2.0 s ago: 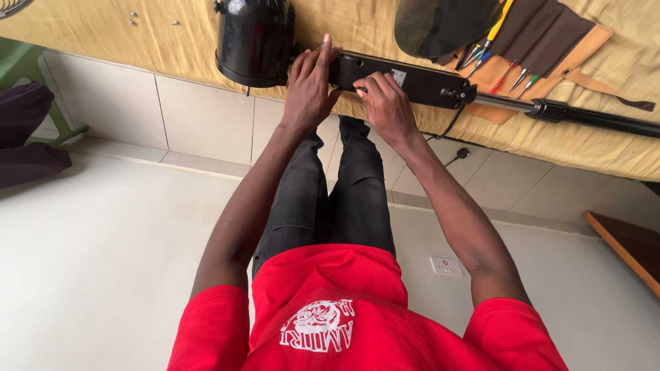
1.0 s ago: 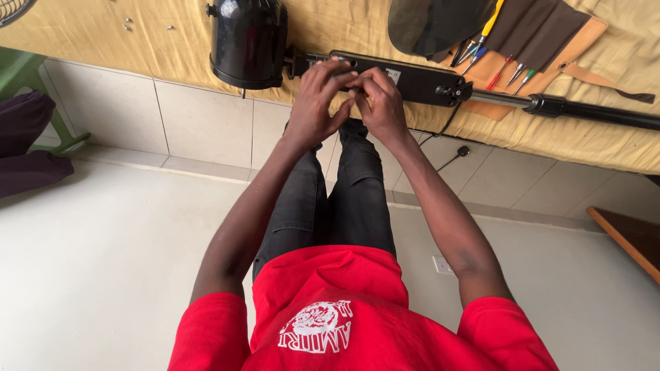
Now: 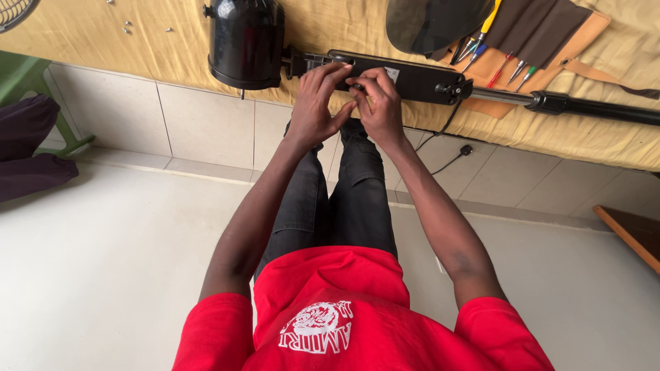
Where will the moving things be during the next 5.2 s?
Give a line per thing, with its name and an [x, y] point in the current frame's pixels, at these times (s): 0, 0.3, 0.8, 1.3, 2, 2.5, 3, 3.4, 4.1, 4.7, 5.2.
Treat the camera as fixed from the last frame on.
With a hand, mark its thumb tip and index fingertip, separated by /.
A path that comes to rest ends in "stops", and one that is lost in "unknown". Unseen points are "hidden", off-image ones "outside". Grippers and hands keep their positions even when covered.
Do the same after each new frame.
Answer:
small black screwdriver: [357, 87] [362, 87] [375, 94] [406, 96] [349, 86] [324, 63] [318, 64] [329, 64] [324, 76] [363, 103] [524, 92]
small silver screw: hidden hidden [348, 92] [374, 102] [319, 96] [292, 73] [285, 76] [180, 56] hidden hidden hidden
left hand: [353, 105]/[347, 68] [340, 106]/[336, 70] [342, 104]/[331, 71] [357, 112]/[358, 93] [305, 104]/[310, 84] [286, 87]/[292, 62] [283, 88]/[289, 67] [180, 68]/[182, 66] [176, 20]/[175, 35] [174, 66]/[170, 60] [453, 105]/[462, 53]
right hand: [353, 90]/[351, 82] [355, 89]/[352, 81] [371, 96]/[368, 90] [412, 102]/[407, 91] [353, 93]/[349, 80] [325, 71]/[321, 58] [319, 71]/[316, 59] [333, 69]/[328, 55] [327, 80]/[323, 70] [371, 102]/[366, 97] [512, 96]/[519, 86]

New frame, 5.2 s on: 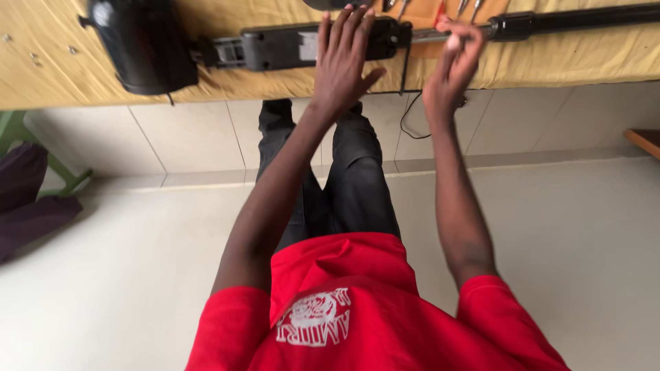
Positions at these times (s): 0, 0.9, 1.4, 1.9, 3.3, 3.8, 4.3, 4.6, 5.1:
small black screwdriver: [454, 35] [388, 37] [404, 42] [422, 48] [400, 51] [400, 51] hidden hidden hidden
left hand: [384, 69]/[368, 9] [384, 80]/[383, 21] [379, 82]/[393, 38] [368, 82]/[367, 33] [370, 83]/[363, 34] [371, 81]/[363, 34] [398, 55]/[397, 40] [392, 51]/[391, 44] [394, 48]/[396, 41]
right hand: [443, 42]/[447, 30] [395, 23]/[391, 15] [422, 15]/[415, 26] [425, 48]/[418, 45] [402, 54]/[407, 46] [403, 54]/[403, 46] [406, 49]/[408, 39] [403, 50]/[412, 38] [402, 49]/[415, 38]

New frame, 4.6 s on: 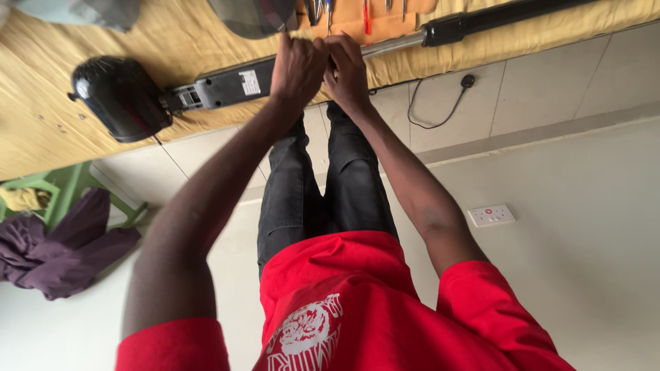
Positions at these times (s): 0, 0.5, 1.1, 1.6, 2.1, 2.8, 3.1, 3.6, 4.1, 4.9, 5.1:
small black screwdriver: hidden hidden hidden hidden hidden hidden hidden hidden [340, 62] [326, 47] [323, 47]
left hand: [316, 60]/[311, 54] [310, 60]/[306, 54] [309, 64]/[304, 59] [318, 60]/[313, 60] [315, 53]/[310, 52] [310, 49]/[306, 42] [319, 60]/[310, 53] [327, 41]/[306, 52] [310, 85]/[286, 44] stops
right hand: [320, 59]/[322, 46] [317, 58]/[323, 46] [316, 58]/[325, 50] [319, 60]/[327, 48] [324, 54]/[330, 50] [325, 50]/[331, 45] [319, 57]/[334, 39] [324, 62]/[331, 44] [341, 65]/[343, 56] [324, 48]/[325, 42] [325, 47]/[323, 41]

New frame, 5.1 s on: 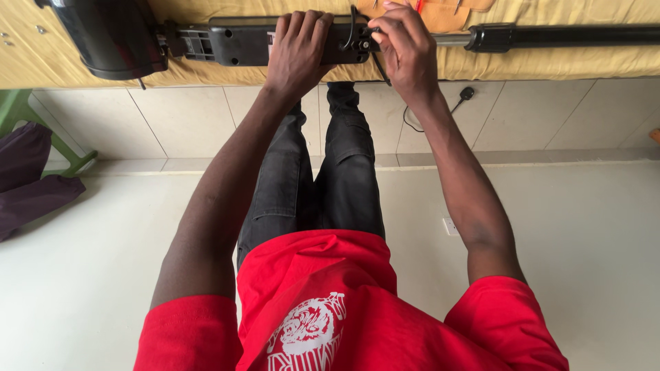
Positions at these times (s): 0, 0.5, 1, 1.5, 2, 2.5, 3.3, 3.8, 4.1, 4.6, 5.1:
left hand: [339, 65]/[327, 15] [339, 66]/[328, 15] [337, 67]/[328, 17] [340, 68]/[329, 16] [337, 68]/[328, 17] [337, 68]/[330, 17] [345, 63]/[333, 12] [354, 36]/[349, 24] [351, 29]/[344, 31] [360, 23]/[345, 24] [352, 26]/[346, 19]

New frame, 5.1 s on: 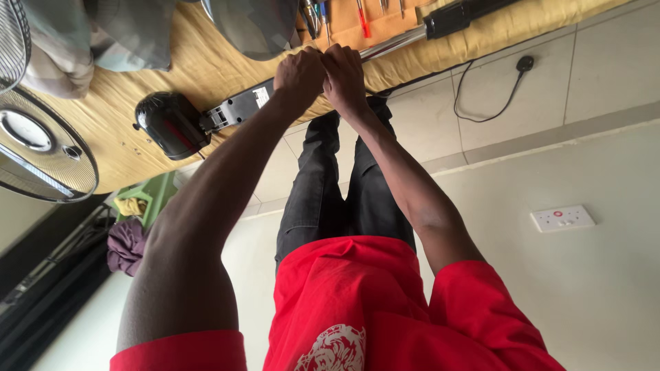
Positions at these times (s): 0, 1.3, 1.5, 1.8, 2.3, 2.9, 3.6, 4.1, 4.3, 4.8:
left hand: [316, 68]/[311, 65] [309, 69]/[303, 60] [308, 67]/[303, 62] [319, 69]/[317, 70] [310, 68]/[306, 62] [317, 77]/[311, 70] [323, 77]/[320, 76] [315, 67]/[310, 64] [324, 75]/[321, 72] [314, 70]/[310, 68]

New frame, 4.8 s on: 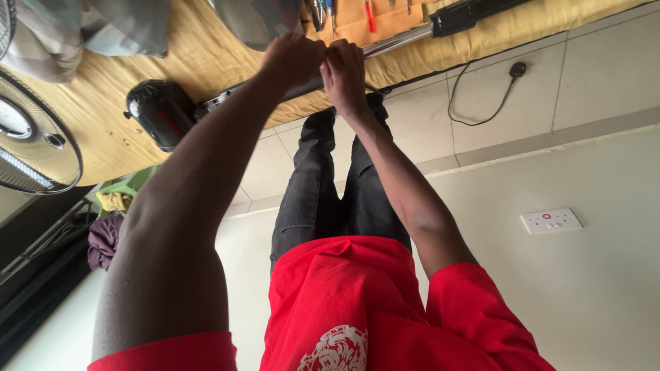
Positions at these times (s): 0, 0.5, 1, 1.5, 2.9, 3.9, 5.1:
left hand: [312, 62]/[308, 59] [306, 62]/[302, 58] [324, 62]/[320, 74] [311, 66]/[305, 62] [308, 62]/[305, 59] [320, 59]/[316, 63] [309, 59]/[304, 54]

